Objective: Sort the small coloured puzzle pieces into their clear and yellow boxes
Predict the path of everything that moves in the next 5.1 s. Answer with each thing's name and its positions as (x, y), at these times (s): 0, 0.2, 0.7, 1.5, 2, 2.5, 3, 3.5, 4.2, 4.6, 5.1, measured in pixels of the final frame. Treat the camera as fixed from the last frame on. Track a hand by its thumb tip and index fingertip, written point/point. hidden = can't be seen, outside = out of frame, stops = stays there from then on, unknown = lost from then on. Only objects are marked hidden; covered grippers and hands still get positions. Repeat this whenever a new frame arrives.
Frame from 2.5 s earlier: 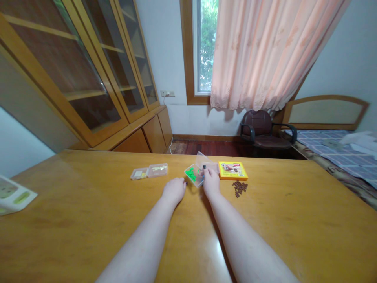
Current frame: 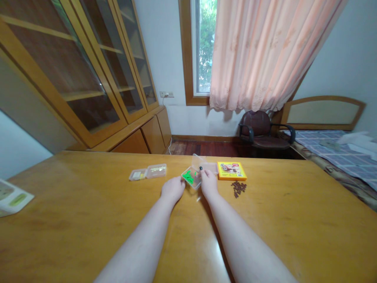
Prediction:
clear plastic box with green pieces: (193, 175) (193, 175) (193, 175) (197, 172) (198, 172) (195, 172) (198, 171) (201, 168) (188, 176) (189, 178) (187, 174)
left hand: (184, 181)/(183, 183) (185, 181)/(183, 183) (184, 181)/(183, 183) (177, 175)/(177, 173) (184, 186)/(180, 188) (178, 177)/(178, 181) (173, 171)/(171, 163) (165, 166)/(169, 165) (187, 184)/(185, 168) (184, 175)/(186, 168) (181, 173)/(183, 172)
right hand: (202, 170)/(199, 175) (202, 170)/(199, 175) (202, 170)/(199, 175) (206, 167)/(201, 172) (208, 166)/(202, 171) (204, 167)/(200, 171) (208, 165)/(203, 169) (211, 164)/(204, 166) (207, 165)/(192, 164) (193, 175)/(195, 165) (192, 173)/(194, 171)

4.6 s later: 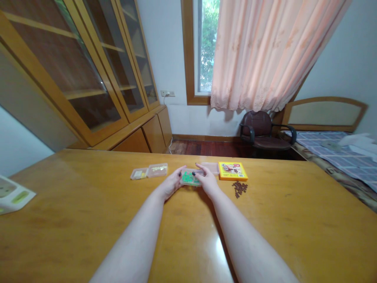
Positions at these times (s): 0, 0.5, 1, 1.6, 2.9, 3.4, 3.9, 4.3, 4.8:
clear plastic box with green pieces: (190, 178) (188, 174) (188, 173) (181, 171) (180, 167) stops
clear hinged plastic box for blue pieces: (210, 168) (210, 168) (210, 168) (210, 168) (210, 168) (205, 173) (206, 168) (198, 179) (197, 180)
left hand: (186, 174)/(188, 168) (182, 172)/(184, 171) (182, 170)/(184, 169) (181, 175)/(180, 168) (189, 180)/(185, 167) (188, 179)/(185, 167) (190, 175)/(190, 164) (200, 184)/(198, 172) (198, 180)/(194, 178)
right hand: (194, 174)/(196, 165) (193, 173)/(195, 171) (194, 171)/(196, 169) (203, 168)/(202, 169) (196, 177)/(200, 169) (198, 177)/(204, 168) (203, 174)/(205, 164) (200, 188)/(199, 174) (202, 183)/(200, 179)

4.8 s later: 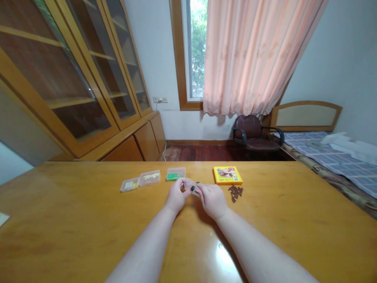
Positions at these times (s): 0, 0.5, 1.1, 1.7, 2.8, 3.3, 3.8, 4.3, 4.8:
clear hinged plastic box for blue pieces: (193, 188) (196, 189) (196, 184) (198, 182) (209, 174) (205, 179) (202, 183) (201, 183) (205, 178)
left hand: (194, 187)/(190, 185) (194, 190)/(192, 179) (185, 181)/(187, 173) (185, 180)/(187, 171) (199, 205)/(201, 186) (197, 198)/(201, 194) (195, 198)/(194, 197) (191, 185)/(192, 187) (196, 192)/(197, 189)
right hand: (198, 190)/(196, 186) (204, 184)/(201, 180) (208, 177)/(205, 176) (205, 180)/(201, 181) (215, 175)/(213, 171) (213, 176)/(210, 178) (209, 178)/(208, 183) (208, 180)/(206, 184) (215, 176)/(212, 179)

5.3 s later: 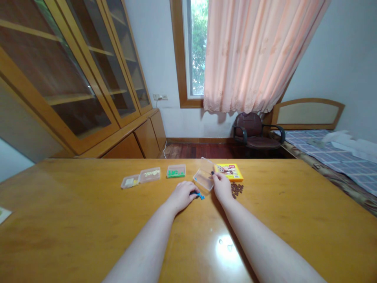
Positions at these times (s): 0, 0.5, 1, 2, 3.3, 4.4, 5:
clear hinged plastic box for blue pieces: (204, 178) (204, 179) (199, 185) (205, 176) stops
left hand: (197, 196)/(199, 194) (195, 193)/(195, 193) (193, 184)/(194, 179) (200, 198)/(206, 193) (195, 194)/(196, 192) (185, 179)/(188, 180) (189, 184)/(186, 185)
right hand: (213, 175)/(210, 177) (213, 175)/(210, 178) (206, 178)/(204, 182) (215, 174)/(211, 177) stops

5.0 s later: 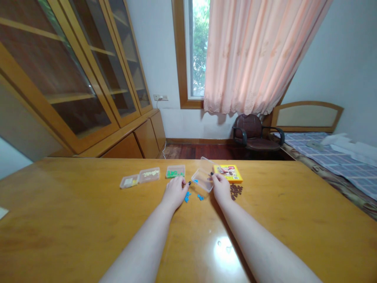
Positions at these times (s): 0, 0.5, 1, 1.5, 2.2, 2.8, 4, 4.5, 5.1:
left hand: (188, 184)/(185, 185) (193, 193)/(190, 196) (191, 190)/(189, 192) (191, 191)/(189, 193) (192, 191)/(189, 193) (190, 190)/(190, 189) (185, 184)/(185, 188) (189, 183)/(190, 182) (194, 196)/(188, 196)

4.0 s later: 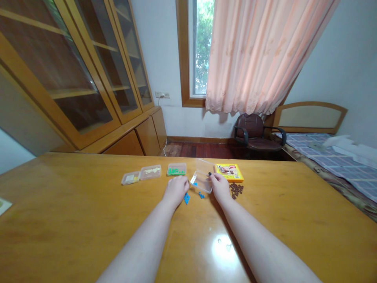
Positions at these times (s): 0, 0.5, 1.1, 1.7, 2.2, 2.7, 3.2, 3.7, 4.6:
left hand: (186, 182)/(186, 186) (190, 181)/(191, 180) (195, 194)/(188, 194) (189, 188)/(188, 191) (189, 187)/(188, 191) (190, 187)/(188, 191) (187, 183)/(186, 187) (191, 181)/(193, 174) (202, 201)/(206, 199)
right hand: (210, 175)/(208, 179) (210, 175)/(207, 179) (211, 174)/(208, 178) (210, 175)/(207, 179) (209, 176)/(207, 180) (211, 175)/(207, 178) (210, 175)/(207, 178) (209, 175)/(206, 179) (219, 170)/(213, 172)

